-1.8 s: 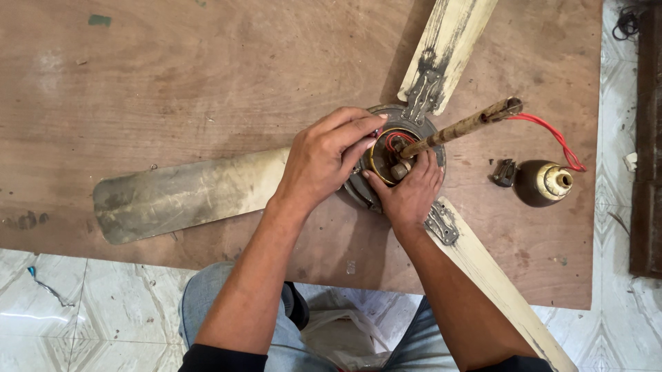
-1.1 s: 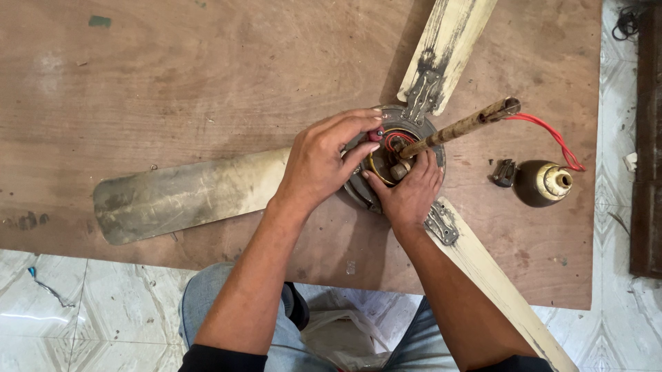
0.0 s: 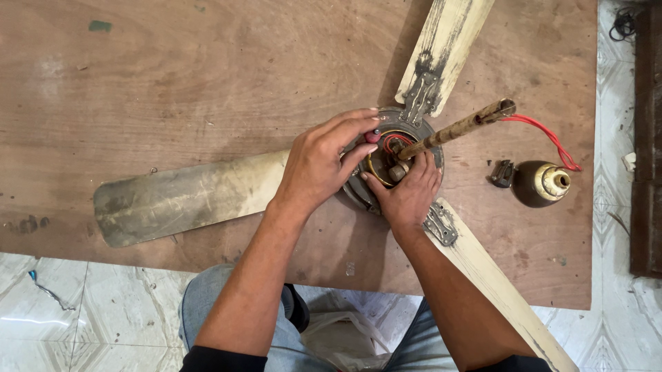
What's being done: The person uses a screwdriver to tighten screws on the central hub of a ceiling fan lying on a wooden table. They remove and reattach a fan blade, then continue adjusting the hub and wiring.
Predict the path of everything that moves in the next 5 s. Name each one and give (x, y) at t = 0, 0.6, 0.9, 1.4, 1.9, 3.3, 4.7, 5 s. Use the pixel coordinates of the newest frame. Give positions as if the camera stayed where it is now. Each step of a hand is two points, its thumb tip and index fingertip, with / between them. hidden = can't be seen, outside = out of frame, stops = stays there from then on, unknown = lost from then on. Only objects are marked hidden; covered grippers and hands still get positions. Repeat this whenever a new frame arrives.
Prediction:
red-handled screwdriver: (371, 137) (372, 137) (368, 135) (372, 136) (371, 135) (368, 136) (353, 130) (335, 118)
left hand: (373, 147)/(375, 123) (368, 144)/(380, 118) (372, 146)/(376, 117) (365, 145)/(381, 119) (369, 146)/(375, 117) (371, 147)/(375, 117) (367, 140)/(356, 116) (355, 121)/(343, 99)

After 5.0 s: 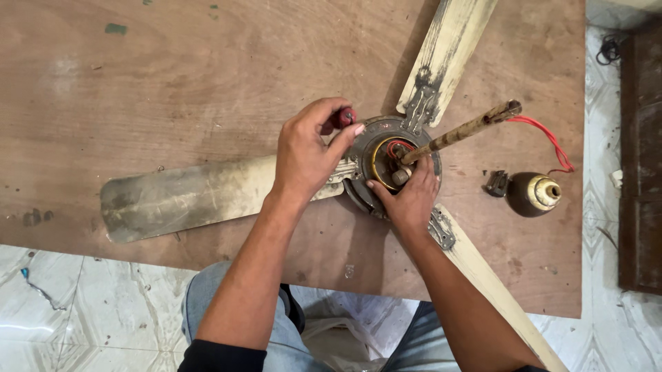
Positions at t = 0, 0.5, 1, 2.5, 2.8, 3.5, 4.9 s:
red-handled screwdriver: (344, 120) (358, 198) (355, 222) (360, 238) stops
small metal screw: hidden hidden hidden hidden (434, 246) (474, 227) (460, 270)
left hand: (361, 126)/(349, 105) (353, 171)/(339, 166) (328, 218)/(326, 207) (389, 144)/(387, 137) (422, 228)/(422, 220) (467, 226)/(468, 210) (452, 261)/(455, 261)
right hand: (370, 183)/(426, 154) (390, 209)/(422, 180) (403, 245)/(408, 230) (421, 232)/(427, 216) (453, 249)/(447, 231) (488, 238)/(479, 226) (472, 284)/(479, 266)

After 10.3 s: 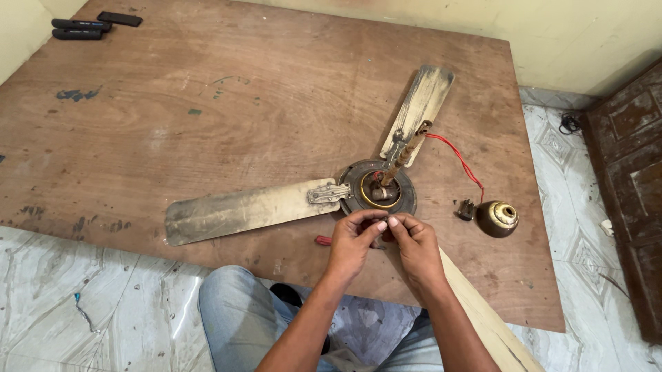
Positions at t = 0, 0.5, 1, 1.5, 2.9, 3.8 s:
cream fan blade with metal bracket: (257, 208) (257, 208) (257, 208) (257, 208) (257, 208) (261, 186)
small metal screw: (387, 222) (386, 229) (383, 226) (394, 229) hidden (455, 195)
left hand: (385, 224)/(386, 215) (376, 215)/(378, 206) (379, 223)/(380, 222) (391, 231)/(390, 232) (300, 213)/(301, 219) (308, 197)/(308, 199)
right hand: (389, 219)/(380, 222) (392, 225)/(387, 222) (387, 229)/(384, 217) (395, 238)/(397, 230) (453, 184)/(459, 178) (405, 192)/(394, 189)

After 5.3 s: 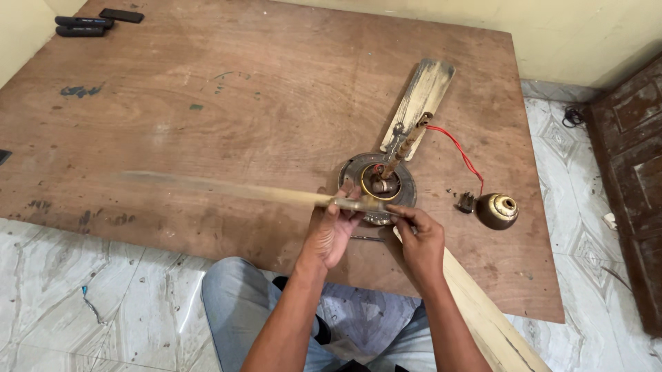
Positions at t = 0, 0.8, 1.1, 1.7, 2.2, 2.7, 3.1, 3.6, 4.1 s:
cream fan blade with metal bracket: (259, 192) (265, 182) (265, 182) (266, 180) (267, 179) (265, 173) (257, 184) stops
right hand: (393, 221)/(391, 209) (398, 212)/(394, 206) (395, 209)/(391, 205) (396, 208)/(392, 203) (395, 210)/(396, 195) (402, 209)/(404, 200) (408, 211)/(410, 200) (397, 212)/(391, 216) (395, 212)/(389, 216)

